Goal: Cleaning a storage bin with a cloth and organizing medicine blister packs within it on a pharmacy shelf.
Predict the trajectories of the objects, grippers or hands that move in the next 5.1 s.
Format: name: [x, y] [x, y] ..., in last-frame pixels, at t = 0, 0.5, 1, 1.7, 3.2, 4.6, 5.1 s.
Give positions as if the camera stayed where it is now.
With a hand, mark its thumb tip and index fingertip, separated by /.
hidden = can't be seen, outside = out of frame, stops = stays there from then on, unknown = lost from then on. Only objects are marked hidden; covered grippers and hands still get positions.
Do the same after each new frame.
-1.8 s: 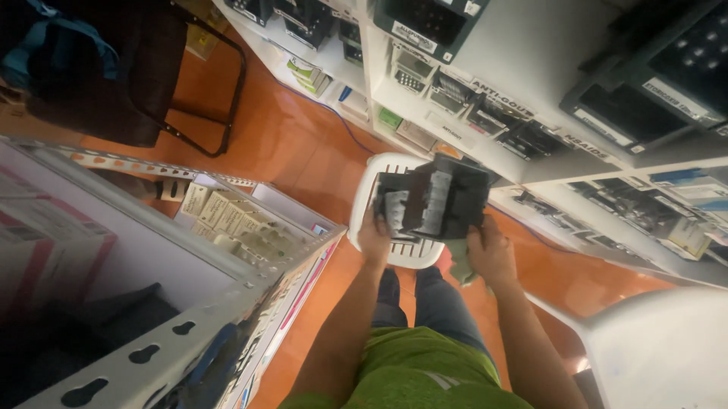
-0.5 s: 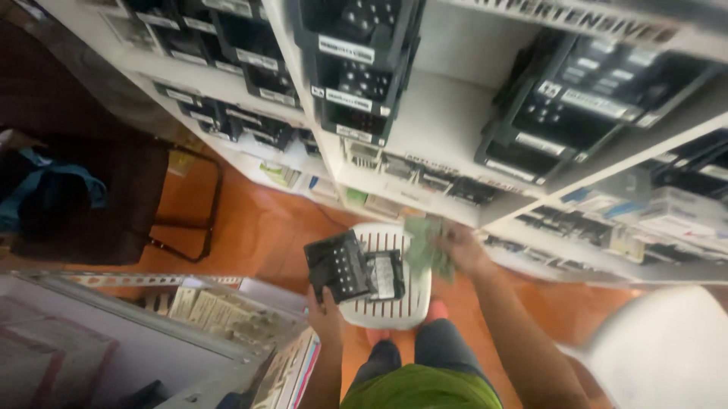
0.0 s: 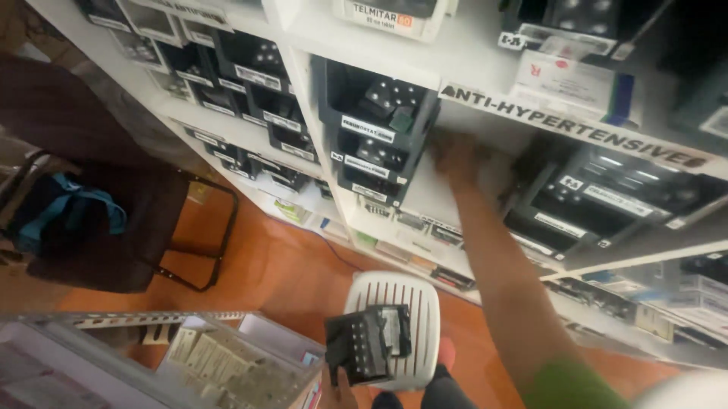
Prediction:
dark green plastic storage bin: [356, 347] [361, 325] [362, 326] [375, 332] [385, 328] [458, 332] [477, 338]
light green cloth: [453, 148] [439, 195] [483, 156] [457, 175] [441, 192] [478, 378] [518, 371]
bunch of silver blister packs: [364, 344] [369, 325] [372, 326] [384, 332] [394, 328] [457, 336] [480, 341]
left hand: [343, 371]/[337, 363] [344, 349]/[334, 339] [344, 349]/[333, 342] [356, 351]/[348, 339] [364, 347]/[353, 335] [444, 359]/[425, 343] [489, 376]/[482, 350]
right hand: [436, 145]/[438, 128] [448, 216]/[420, 204] [462, 172]/[468, 148] [455, 195]/[438, 187] [447, 214]/[424, 196] [485, 362]/[493, 354] [514, 353]/[522, 349]

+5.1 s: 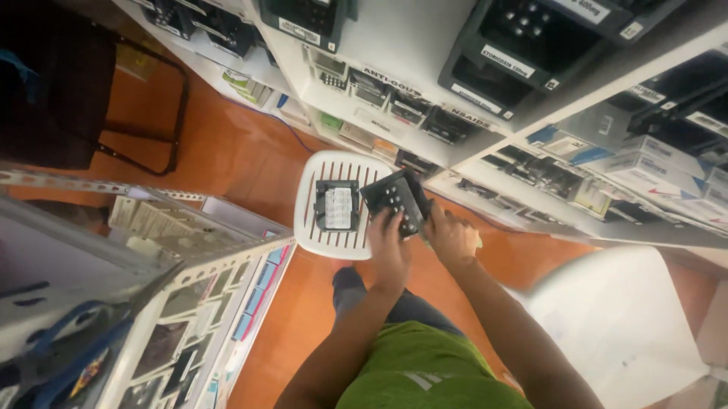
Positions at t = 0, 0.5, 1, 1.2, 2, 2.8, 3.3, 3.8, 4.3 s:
dark green plastic storage bin: [396, 202] [389, 208] [395, 205] [400, 203] [423, 225] [423, 228] [419, 230] [408, 223] [423, 227]
light green cloth: [430, 235] [424, 232] [423, 243] [424, 241] [438, 254] [435, 256] [430, 260] [422, 253] [432, 265]
bunch of silver blister packs: [397, 204] [393, 200] [396, 197] [399, 201] [375, 221] [365, 226] [371, 224] stops
single-pill blister piece: hidden hidden hidden hidden [417, 218] [413, 216] [407, 219] [403, 212] hidden
left hand: [398, 234]/[395, 210] [406, 205]/[379, 193] [405, 212]/[385, 191] [408, 216]/[388, 193] [382, 219]/[377, 208] [371, 222]/[357, 213] [370, 228]/[355, 216] [392, 231]/[387, 218] [427, 243]/[426, 238]
right hand: [430, 220]/[437, 216] [424, 228]/[431, 227] [425, 224]/[433, 219] [428, 224]/[436, 220] [444, 238]/[453, 238] [442, 243]/[451, 245] [437, 246]/[447, 246] [427, 242]/[435, 241] [440, 252]/[449, 254]

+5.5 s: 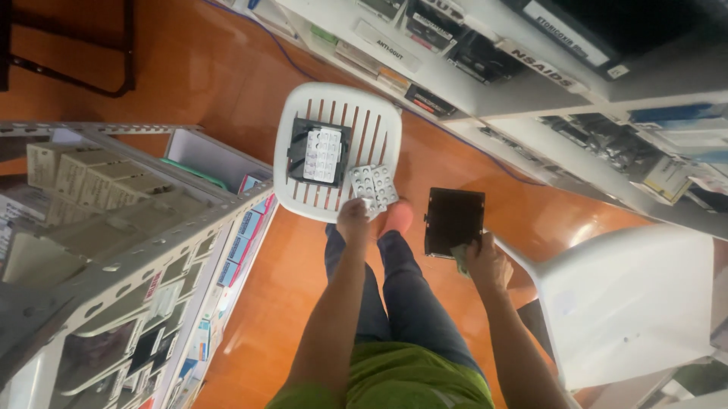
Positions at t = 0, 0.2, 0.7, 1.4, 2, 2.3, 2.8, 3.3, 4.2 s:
dark green plastic storage bin: [455, 223] [449, 225] [450, 191] [664, 199] hidden hidden hidden hidden hidden
light green cloth: [461, 258] [456, 260] [457, 239] hidden hidden hidden hidden hidden hidden
left hand: [362, 205]/[362, 203] [358, 197]/[361, 195] [416, 199]/[388, 173] [489, 316]/[280, 28] unknown
right hand: [473, 243]/[483, 247] [469, 245]/[479, 248] [474, 224]/[486, 225] [478, 120]/[482, 75] unknown

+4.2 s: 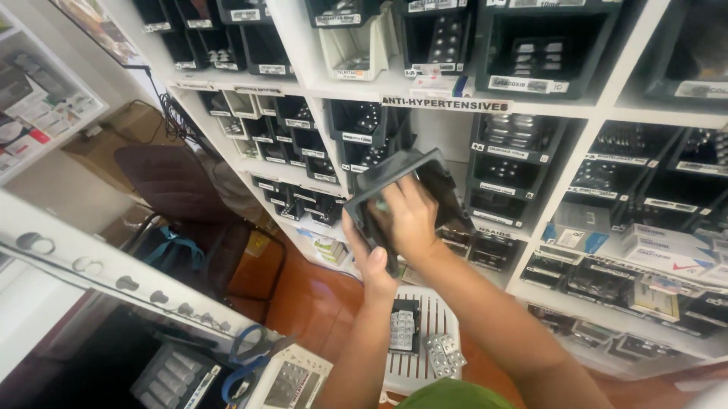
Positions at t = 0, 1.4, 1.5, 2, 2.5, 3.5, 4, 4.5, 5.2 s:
dark green plastic storage bin: [407, 204] [401, 195] [405, 189] [404, 189] [384, 193] [409, 179] [383, 171] [372, 175] [414, 190]
light green cloth: [383, 209] [390, 217] [390, 215] [392, 205] [383, 203] [391, 199] [395, 197] [405, 186] [457, 182]
left hand: [383, 245]/[346, 196] [371, 240]/[345, 180] [377, 233]/[352, 175] [374, 214]/[354, 163] [351, 216]/[333, 165] [375, 205]/[347, 161] [399, 219]/[355, 176] [388, 215]/[354, 181] [407, 167]/[394, 140]
right hand: [365, 197]/[375, 191] [394, 243]/[388, 239] [398, 227]/[400, 232] [392, 222]/[397, 224] [375, 230]/[377, 232] [383, 178]/[378, 169] [386, 178]/[381, 159] [416, 167]/[406, 158] [406, 191]/[401, 177]

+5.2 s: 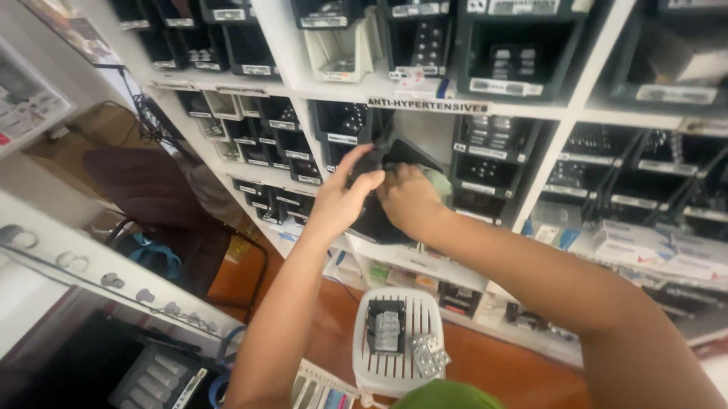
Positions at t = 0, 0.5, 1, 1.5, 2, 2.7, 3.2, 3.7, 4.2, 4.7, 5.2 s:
dark green plastic storage bin: [392, 193] [372, 175] [400, 170] [406, 169] [413, 173] [415, 173] [423, 186] [444, 185] [421, 179] [401, 175] [408, 195]
light green cloth: [436, 185] [507, 175] [435, 190] [429, 196] [445, 198] [445, 193] [457, 168] [461, 199] [464, 182] [422, 214] [437, 181]
left hand: [386, 171]/[373, 144] [383, 163]/[364, 133] [412, 178]/[389, 139] [416, 181]/[394, 139] [417, 178]/[397, 141] [418, 186]/[402, 144] [421, 194]/[407, 149] [434, 200]/[422, 157] [419, 187]/[402, 147] [397, 198]/[369, 153] [412, 221]/[384, 172]
right hand: [386, 195]/[381, 181] [446, 187]/[448, 190] [403, 215]/[399, 215] [406, 227]/[391, 229] [406, 219]/[395, 218] [404, 215]/[401, 211] [421, 200]/[424, 199] [419, 227]/[416, 224] [414, 191]/[415, 179] [432, 208]/[429, 192] [464, 170]/[456, 159]

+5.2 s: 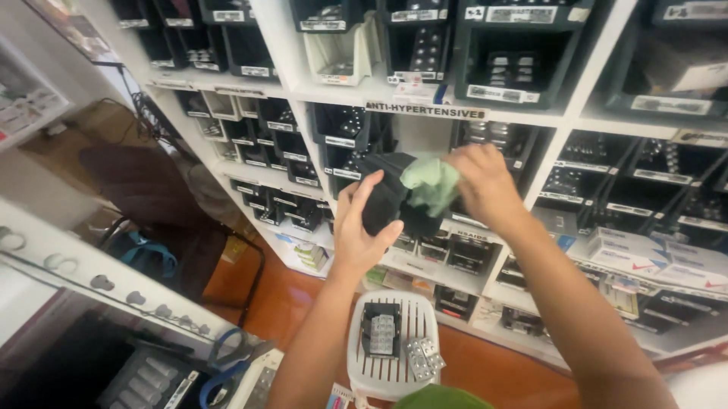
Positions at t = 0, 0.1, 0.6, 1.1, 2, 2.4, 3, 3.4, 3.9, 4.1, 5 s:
dark green plastic storage bin: [400, 198] [394, 196] [391, 211] [386, 201] [361, 201] [365, 204] [392, 217] [369, 193] [386, 186] [381, 203] [392, 226]
light green cloth: [430, 184] [458, 180] [420, 199] [396, 224] [375, 221] [404, 174] [415, 150] [359, 218] [367, 206] [387, 201] [449, 217]
left hand: [404, 224]/[377, 176] [395, 222]/[369, 177] [395, 234]/[373, 186] [333, 210]/[366, 232] [328, 222]/[379, 194] [333, 227]/[366, 203] [377, 263]/[362, 229] [387, 245]/[369, 216] [397, 236]/[382, 213] [397, 236]/[381, 213] [364, 250]/[342, 228]
right hand: [456, 173]/[449, 163] [480, 162]/[472, 157] [432, 198]/[426, 180] [414, 245]/[410, 225] [382, 257]/[366, 222] [432, 184]/[420, 178] [430, 159]/[427, 141] [365, 239]/[343, 215] [389, 208]/[374, 203] [415, 204]/[395, 198] [451, 181]/[428, 174]

